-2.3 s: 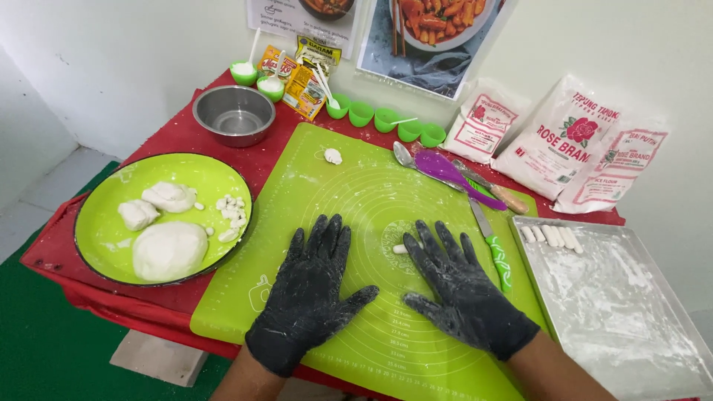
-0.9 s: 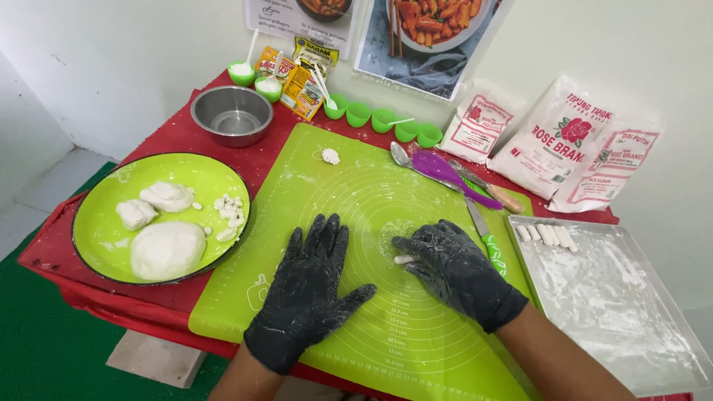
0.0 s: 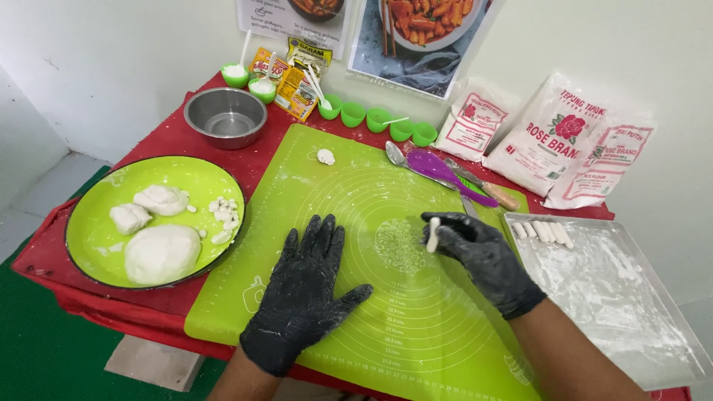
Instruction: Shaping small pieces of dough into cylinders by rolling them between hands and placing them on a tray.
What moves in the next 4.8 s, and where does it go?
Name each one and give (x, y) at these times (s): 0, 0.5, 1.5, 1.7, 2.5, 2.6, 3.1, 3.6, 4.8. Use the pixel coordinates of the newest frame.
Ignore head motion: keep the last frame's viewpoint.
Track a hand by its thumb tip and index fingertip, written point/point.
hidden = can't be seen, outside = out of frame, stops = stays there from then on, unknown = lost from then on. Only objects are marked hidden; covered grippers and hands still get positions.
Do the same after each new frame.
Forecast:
white dough cylinder: (432, 235) (583, 233) (575, 233) stops
right hand: (437, 232)/(425, 215) (596, 230)/(583, 217) (580, 227)/(581, 226) (571, 227)/(580, 223) (564, 227)/(574, 221) (565, 227)/(574, 220) (583, 227)/(582, 223) (580, 230)/(581, 223) (611, 234)/(599, 225)

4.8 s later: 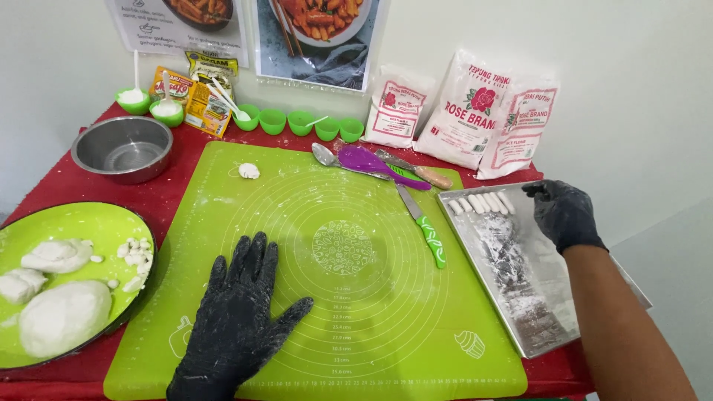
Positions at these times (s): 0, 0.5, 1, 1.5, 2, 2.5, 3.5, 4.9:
small white dough lump: (248, 170) (248, 170) (248, 170) (248, 170) (248, 170) (248, 170) (349, 172) hidden
left hand: (307, 303)/(272, 246) (305, 303)/(272, 249) (306, 304)/(272, 249) (305, 304)/(272, 250) (305, 304)/(272, 248) (354, 302)/(335, 236) (367, 304)/(349, 242) (319, 210)/(318, 201)
right hand: (540, 195)/(529, 188) (511, 222)/(516, 206) (510, 219)/(516, 206) (513, 224)/(506, 198) (513, 214)/(510, 203) (512, 202)/(526, 227) (344, 182)/(339, 158) (315, 227)/(320, 203)

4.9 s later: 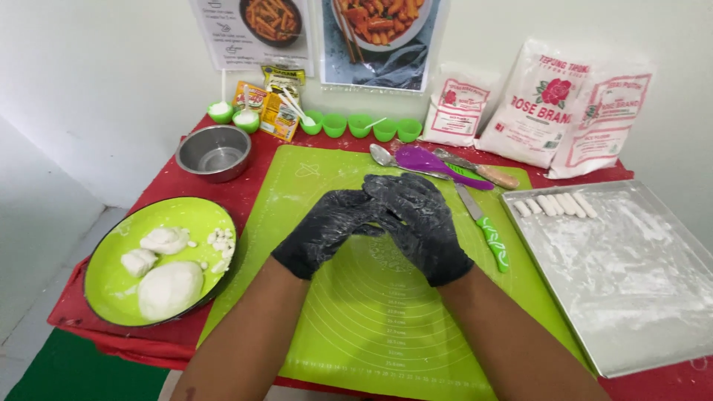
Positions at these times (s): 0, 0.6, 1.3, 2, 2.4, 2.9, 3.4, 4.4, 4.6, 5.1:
small white dough lump: hidden hidden (388, 202) (387, 202) (385, 200) (381, 190) stops
left hand: (371, 204)/(370, 195) (370, 192)/(369, 179) (381, 199)/(380, 191) (379, 199)/(381, 192) (377, 195)/(379, 193) (364, 184)/(374, 181) (378, 186)/(379, 181) (378, 187)/(381, 180) (376, 190)/(373, 181) (376, 190)/(373, 182)
right hand: (365, 218)/(370, 195) (365, 201)/(365, 180) (368, 207)/(380, 179) (374, 207)/(383, 184) (371, 207)/(380, 181) (374, 205)/(378, 176) (379, 198)/(382, 175) (375, 200)/(379, 176) (372, 201)/(375, 175) (378, 206)/(383, 184)

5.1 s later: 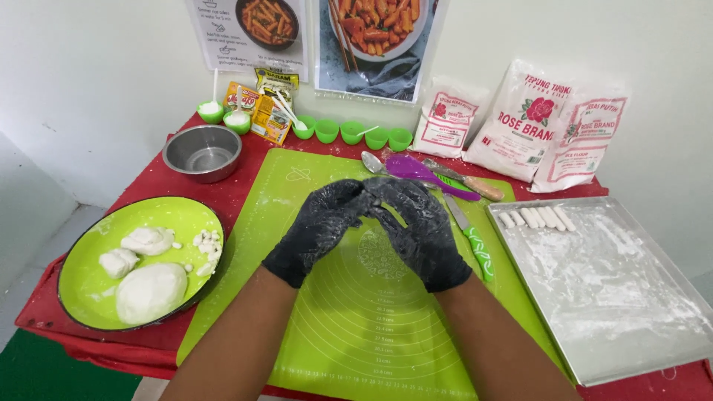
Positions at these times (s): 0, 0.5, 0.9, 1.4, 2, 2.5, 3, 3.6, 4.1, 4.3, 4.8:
left hand: (369, 197)/(367, 189) (375, 197)/(374, 193) (371, 192)/(375, 193) (376, 197)/(371, 172) (364, 195)/(376, 188) (369, 199)/(368, 191) (368, 193)/(372, 186) (372, 195)/(376, 189) (376, 199)/(378, 187) (374, 199)/(375, 183) (377, 201)/(368, 176)
right hand: (372, 212)/(378, 191) (363, 210)/(369, 188) (365, 207)/(369, 184) (378, 194)/(382, 176) (371, 205)/(370, 178) (359, 217)/(364, 192) (377, 198)/(376, 183) (374, 196)/(379, 181) (382, 189)/(385, 178) (390, 182)/(379, 175) (374, 199)/(384, 174)

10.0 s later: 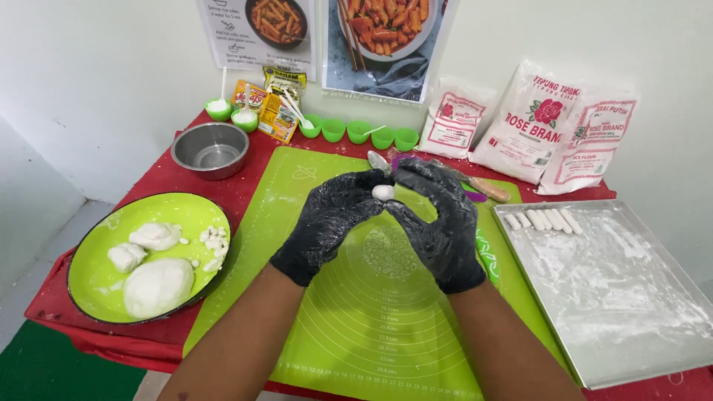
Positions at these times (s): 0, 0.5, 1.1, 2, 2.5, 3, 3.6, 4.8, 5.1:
left hand: (381, 199)/(378, 168) (379, 189)/(373, 166) (372, 187)/(377, 171) (380, 204)/(376, 182) (378, 203)/(381, 187) (379, 198)/(377, 185) stops
right hand: (386, 198)/(399, 168) (397, 186)/(391, 173) (392, 195)/(393, 174) (382, 203)/(380, 178) (384, 206)/(386, 182) (375, 213)/(383, 184) (391, 206)/(385, 189) (388, 199)/(392, 186) (392, 195)/(390, 183)

